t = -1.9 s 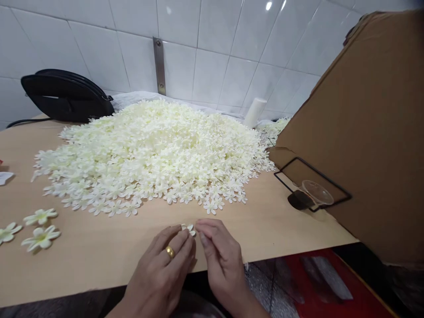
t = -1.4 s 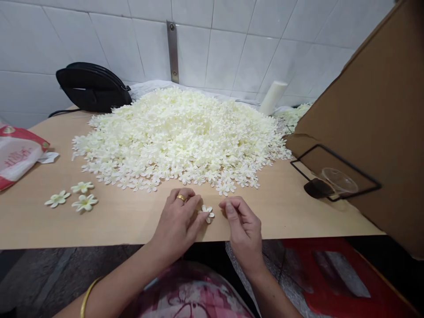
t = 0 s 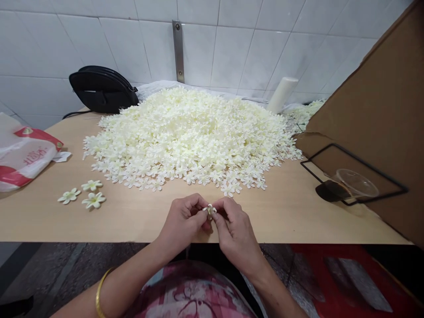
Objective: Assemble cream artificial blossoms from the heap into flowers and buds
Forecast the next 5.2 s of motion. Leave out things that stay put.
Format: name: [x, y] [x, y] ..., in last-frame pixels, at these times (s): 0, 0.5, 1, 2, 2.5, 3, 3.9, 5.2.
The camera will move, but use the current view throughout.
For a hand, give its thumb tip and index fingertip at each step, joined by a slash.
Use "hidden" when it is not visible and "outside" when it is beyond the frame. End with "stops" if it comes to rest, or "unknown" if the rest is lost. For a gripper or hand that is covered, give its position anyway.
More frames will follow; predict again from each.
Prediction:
cream artificial blossom: [210, 210] [205, 206] [201, 205] [207, 213] [215, 211] [213, 205] [208, 197] [208, 197]
cream artificial blossom: [93, 200] [93, 200] [93, 200] [93, 200] [93, 200] [94, 203] [194, 223] [190, 219]
left hand: [209, 213]/[211, 216] [208, 210]/[208, 210] [203, 210]/[203, 206] [206, 213]/[205, 192] [189, 211]/[189, 195] [93, 211]/[93, 202] [175, 217]/[181, 216] [179, 231]/[185, 215]
right hand: [215, 213]/[211, 216] [214, 210]/[207, 212] [211, 219]/[201, 209] [209, 218]/[204, 194] [207, 222]/[209, 211] [206, 214]/[210, 210] [213, 230]/[198, 216] [193, 251]/[191, 222]

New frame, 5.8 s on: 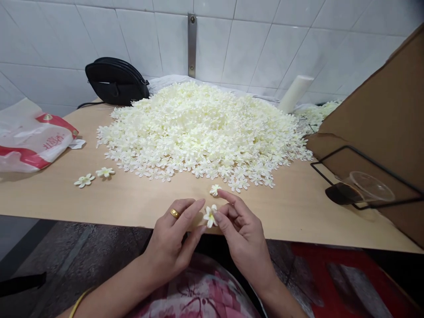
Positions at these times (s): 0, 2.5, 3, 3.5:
right hand: [218, 212]/[216, 195] [150, 228]/[157, 195] [177, 199]/[178, 173] [182, 202]/[177, 178]

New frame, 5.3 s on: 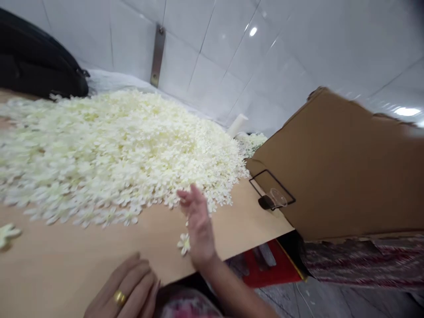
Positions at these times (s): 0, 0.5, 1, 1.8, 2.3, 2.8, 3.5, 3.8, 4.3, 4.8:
cream artificial blossom: [184, 243] [184, 243] [184, 243] [184, 243] [184, 243] [184, 243] [201, 248] [194, 249] [192, 246] [195, 253]
left hand: [151, 287]/[159, 280] [154, 284]/[162, 282] [158, 282]/[162, 279] [154, 288]/[165, 290] [154, 292]/[165, 288] [168, 270]/[180, 253] [203, 243]/[197, 240] [187, 247]/[184, 249] [179, 249]/[181, 252] [176, 253]/[180, 253]
right hand: [213, 218]/[198, 186] [173, 224]/[177, 183] [132, 241]/[150, 188] [180, 230]/[172, 191] [209, 213]/[194, 207] [231, 247]/[222, 244] [216, 249]/[207, 240] [214, 258]/[200, 247] [207, 262]/[188, 248] [213, 257]/[198, 252]

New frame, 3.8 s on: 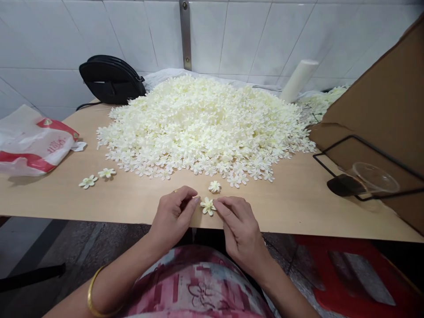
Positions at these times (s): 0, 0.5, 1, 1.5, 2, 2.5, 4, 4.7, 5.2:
cream artificial blossom: [208, 206] [208, 204] [206, 207] hidden hidden hidden [193, 195] [207, 221] [217, 204]
left hand: [198, 200]/[198, 202] [191, 200]/[194, 203] [189, 202]/[193, 204] [160, 192]/[163, 181] [162, 199]/[162, 181] [169, 205]/[162, 176] [175, 207]/[179, 194] [202, 237]/[204, 214] [199, 220]/[214, 202]
right hand: [228, 219]/[212, 204] [220, 220]/[204, 205] [225, 216]/[207, 206] [172, 172]/[164, 150] [161, 196]/[161, 167] [158, 190]/[165, 158] [176, 159]/[166, 162] [218, 229]/[209, 219] [221, 199]/[223, 218]

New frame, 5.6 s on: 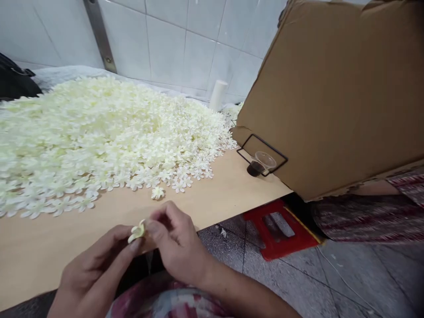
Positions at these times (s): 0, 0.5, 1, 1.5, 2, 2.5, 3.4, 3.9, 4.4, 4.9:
cream artificial blossom: [138, 231] [139, 230] [144, 226] [129, 245] [142, 222] [127, 213] [154, 228] [166, 205] [146, 220] [137, 227]
left hand: [137, 245]/[140, 232] [135, 236]/[136, 245] [140, 231]/[141, 235] [131, 246]/[131, 249] [134, 230]/[132, 241] [120, 211]/[125, 216] [128, 234]/[138, 237] [137, 221]/[145, 229] [127, 228]/[138, 227] [124, 234]/[135, 232]
right hand: [148, 225]/[149, 224] [139, 239]/[127, 237] [255, 223]/[255, 207] [131, 251]/[117, 253] [145, 228]/[145, 236] [142, 215]/[126, 215] [158, 234]/[146, 234] [165, 212]/[161, 207] [151, 226]/[144, 214] [147, 230]/[137, 219]

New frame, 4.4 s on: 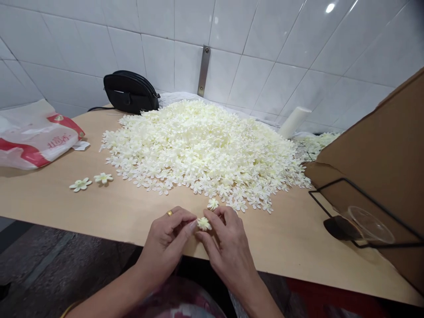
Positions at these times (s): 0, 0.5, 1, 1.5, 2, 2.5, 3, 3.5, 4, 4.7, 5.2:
cream artificial blossom: [204, 223] [197, 226] [214, 218] [217, 218] [222, 219] [221, 226] [225, 212] [203, 203] [194, 203] stops
cream artificial blossom: [103, 178] [103, 178] [103, 178] [103, 178] [103, 178] [103, 178] [103, 178] [103, 178] [103, 178] [140, 204] [198, 232]
left hand: [194, 223]/[200, 227] [190, 227]/[198, 230] [191, 228]/[197, 229] [192, 230]/[199, 231] [194, 233]/[202, 233] [194, 235]/[203, 235] [194, 236]/[203, 238] [193, 235]/[200, 242] [175, 233]/[184, 239] [136, 193]/[140, 196] [191, 216]/[195, 221]
right hand: [205, 231]/[203, 217] [202, 232]/[196, 217] [219, 218]/[211, 211] [223, 229]/[214, 213] [228, 227]/[221, 208] [225, 231]/[217, 227] [226, 214]/[228, 230] [198, 208]/[196, 197] [196, 206]/[193, 196] [210, 231]/[203, 220] [213, 248]/[201, 229]

